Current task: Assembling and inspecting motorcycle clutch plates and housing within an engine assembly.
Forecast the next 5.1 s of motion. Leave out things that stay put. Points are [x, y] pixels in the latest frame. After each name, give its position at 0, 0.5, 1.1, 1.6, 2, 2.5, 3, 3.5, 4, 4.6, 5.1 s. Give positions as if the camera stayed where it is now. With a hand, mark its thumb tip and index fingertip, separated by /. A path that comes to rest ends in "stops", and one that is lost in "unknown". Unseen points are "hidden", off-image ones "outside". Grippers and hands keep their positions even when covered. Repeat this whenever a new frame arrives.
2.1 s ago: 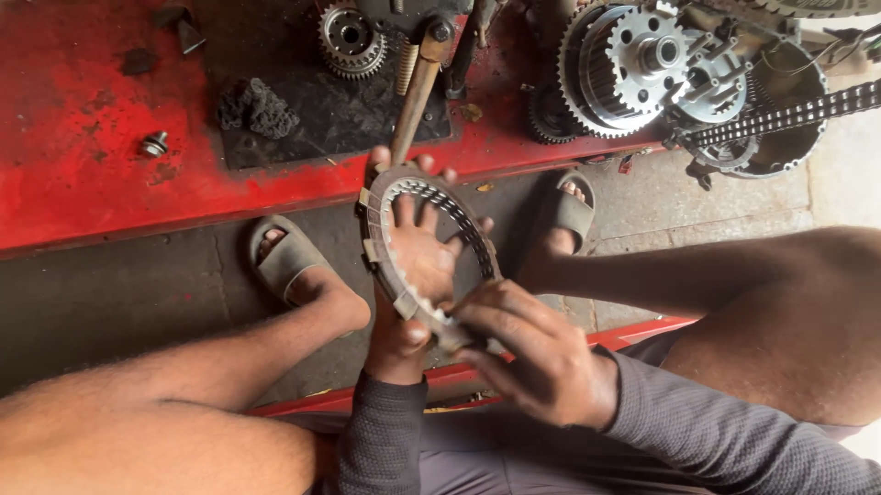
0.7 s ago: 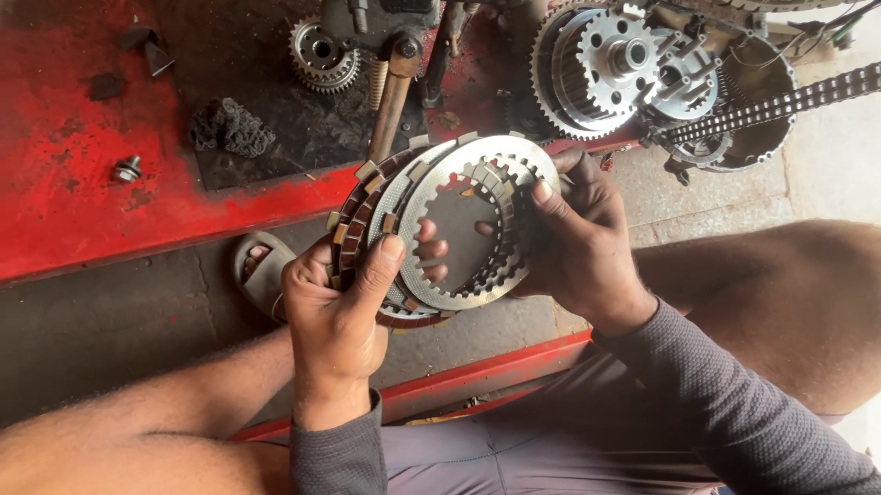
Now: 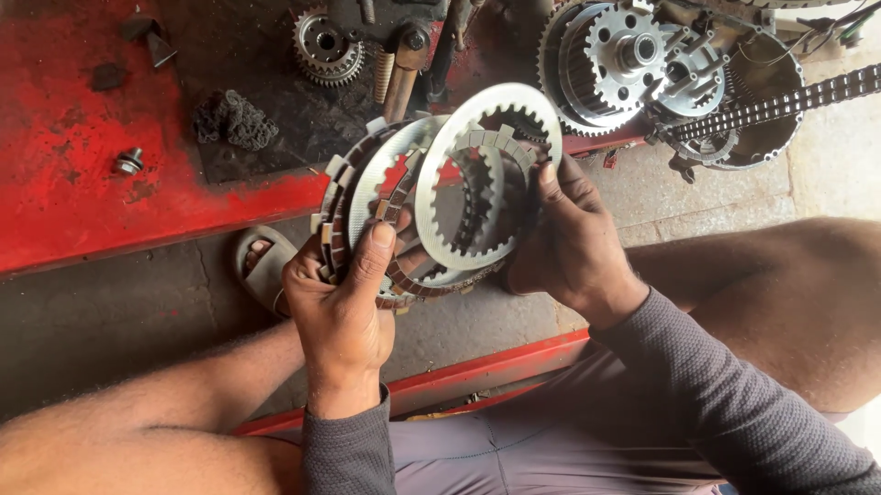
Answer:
stack of clutch plates: [435, 203] [432, 206] [442, 204] [441, 202] [465, 214] [471, 242] [501, 237] [513, 246] [457, 249] [456, 240] [444, 237]
left hand: [382, 232]/[387, 220] [372, 223]/[389, 196] [367, 232]/[409, 208] [380, 235]/[408, 212] [360, 215]/[445, 202] [392, 227]/[421, 269] [512, 306]/[539, 257] [456, 279]/[502, 305] [457, 288]/[467, 316] [480, 297]/[484, 286] [479, 299]/[480, 281]
right hand: [549, 168]/[519, 142] [518, 186]/[489, 159] [512, 185]/[492, 159] [515, 184]/[501, 154] [534, 187]/[514, 174] [537, 171]/[518, 225] [532, 179]/[486, 239] [573, 169]/[550, 206] [481, 249]/[474, 196] [492, 259]/[456, 201] [465, 276]/[455, 241]

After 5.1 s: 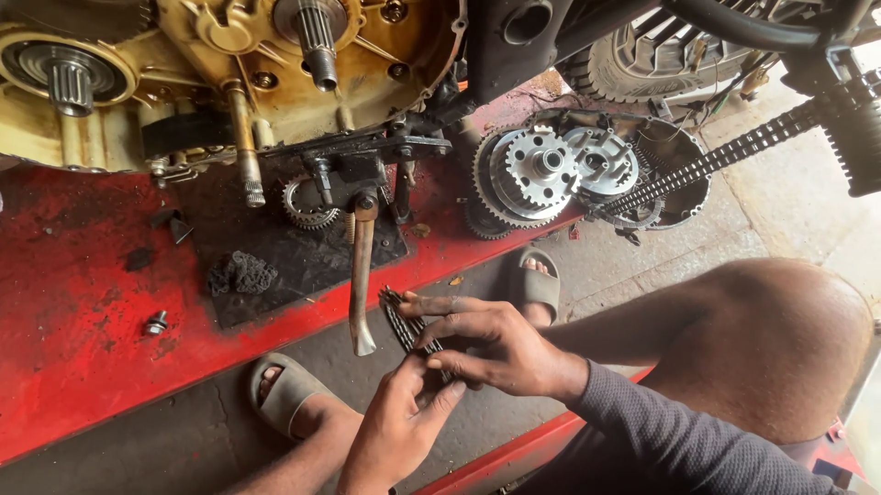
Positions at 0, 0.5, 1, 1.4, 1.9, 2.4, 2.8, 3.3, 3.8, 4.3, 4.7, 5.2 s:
stack of clutch plates: [416, 337] [426, 331] [433, 332] [434, 349] [441, 346] [451, 354] [442, 277] [420, 284] [431, 262] [423, 260] [428, 258] [422, 264]
dark tabbed friction plate: hidden hidden hidden hidden hidden hidden hidden hidden hidden [413, 274] [491, 239] [563, 189]
left hand: [459, 385]/[458, 366] [466, 387]/[465, 355] [470, 400]/[473, 366] [476, 415]/[470, 368] [390, 345]/[408, 379] [379, 338]/[397, 376] [387, 320]/[414, 304] [395, 311]/[404, 284] [412, 294]/[422, 292] [401, 286]/[413, 284] [411, 284]/[383, 276] [530, 229]/[522, 214]
right hand: [436, 373]/[422, 343] [450, 370]/[423, 301] [448, 356]/[426, 310] [444, 343]/[439, 328] [468, 314]/[463, 257] [473, 300]/[472, 315] [442, 314]/[445, 304] [449, 357]/[413, 324] [463, 303]/[433, 296] [429, 313]/[411, 279] [548, 227]/[534, 183] [636, 178]/[631, 163]

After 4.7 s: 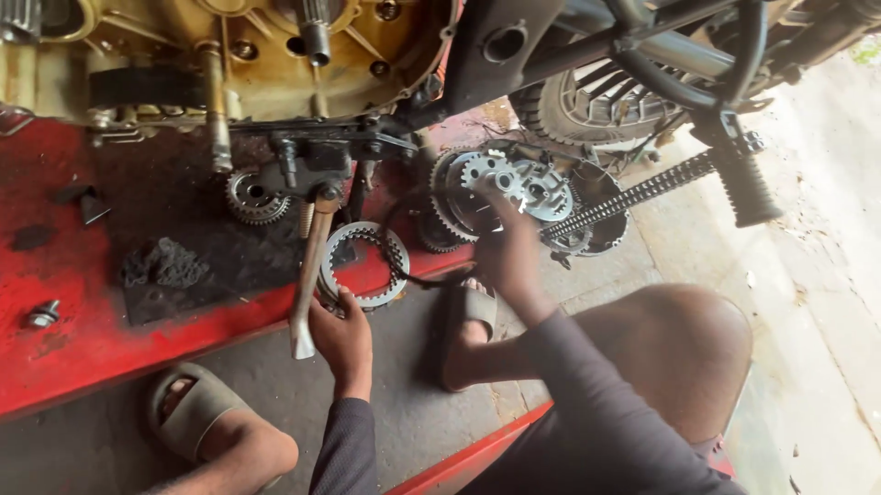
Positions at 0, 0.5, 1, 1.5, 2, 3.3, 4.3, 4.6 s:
silver splined clutch hub: [482, 187] [482, 187] [500, 193] [471, 227] [367, 386] [398, 377] [377, 396] [385, 390]
dark tabbed friction plate: [431, 239] [492, 207] [502, 197] [475, 220] [351, 396] [378, 381] [355, 410] [365, 404]
left hand: [347, 286]/[317, 278] [466, 234]/[459, 222] [500, 183]/[468, 190] [463, 242]/[454, 226] [241, 393]/[313, 330] [293, 353]/[370, 330] [294, 372]/[352, 347] [301, 368]/[358, 339]
right hand: [483, 231]/[473, 190] [553, 201]/[549, 190] [543, 187]/[540, 175] [522, 202]/[515, 183] [377, 325]/[381, 324] [393, 313]/[399, 317] [385, 317]/[365, 298] [399, 302]/[383, 283]

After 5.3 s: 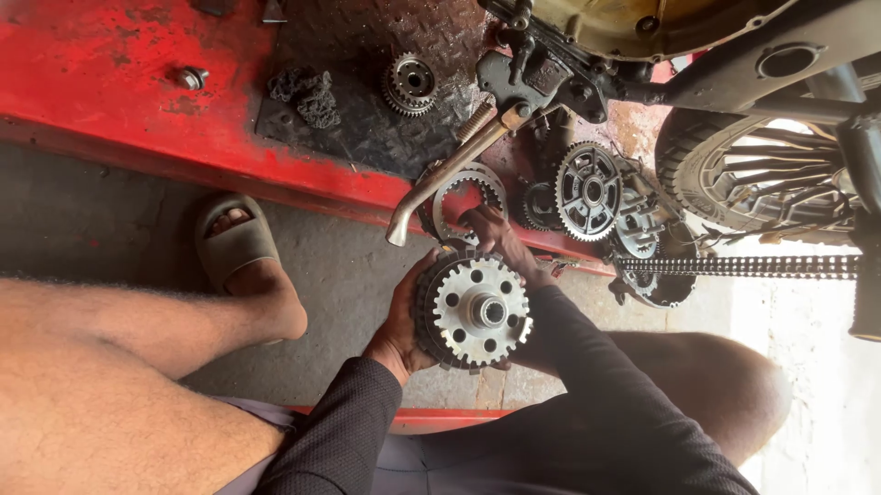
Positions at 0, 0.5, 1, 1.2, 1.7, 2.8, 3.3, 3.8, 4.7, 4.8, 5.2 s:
silver splined clutch hub: [476, 308] [480, 313] [482, 310] [479, 302] [487, 299] [492, 296] [491, 298] [474, 280] [490, 287] stops
dark tabbed friction plate: [469, 308] [473, 312] [476, 310] [474, 302] [478, 299] [479, 288] [479, 290] [463, 278] [478, 286] [476, 288] [473, 273]
toothed steel clutch plate: [468, 201] [468, 205] [511, 200] [531, 197] [507, 299] [494, 295] [492, 299] [607, 221] [492, 283] stops
left hand: [431, 249]/[488, 256] [438, 248]/[498, 247] [438, 246]/[503, 249] [433, 241]/[497, 248] [432, 236]/[491, 241] [432, 231]/[493, 234] [443, 239]/[498, 248] [427, 233]/[486, 239] [433, 238]/[488, 232] stops
right hand: [464, 238]/[460, 221] [444, 247]/[443, 226] [491, 221]/[494, 196] [581, 197]/[577, 175] [562, 248]/[548, 264] [540, 262]/[529, 255] [549, 265]/[542, 254] [643, 251]/[637, 250] [505, 334]/[495, 323] [539, 290]/[541, 280] [541, 286]/[535, 287]

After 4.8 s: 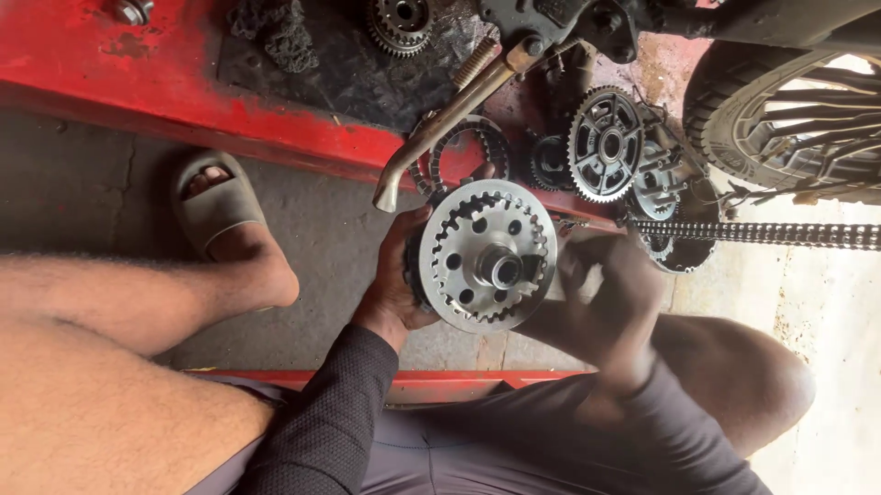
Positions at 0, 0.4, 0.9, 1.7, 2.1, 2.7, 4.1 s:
dark tabbed friction plate: [472, 257] [469, 241] [468, 238] [467, 235] [464, 241] [472, 246] [490, 239]
left hand: [421, 204]/[486, 191] [420, 202]/[481, 189] [417, 194]/[477, 175] [415, 189]/[477, 184] [415, 182]/[484, 171] [431, 188]/[500, 180] [445, 199]/[493, 173]
right hand: [543, 262]/[547, 251] [544, 256]/[538, 257] [544, 253]/[535, 245] [551, 255]/[548, 249] [561, 242]/[556, 226] [555, 239]/[552, 235] [548, 237]/[553, 236]

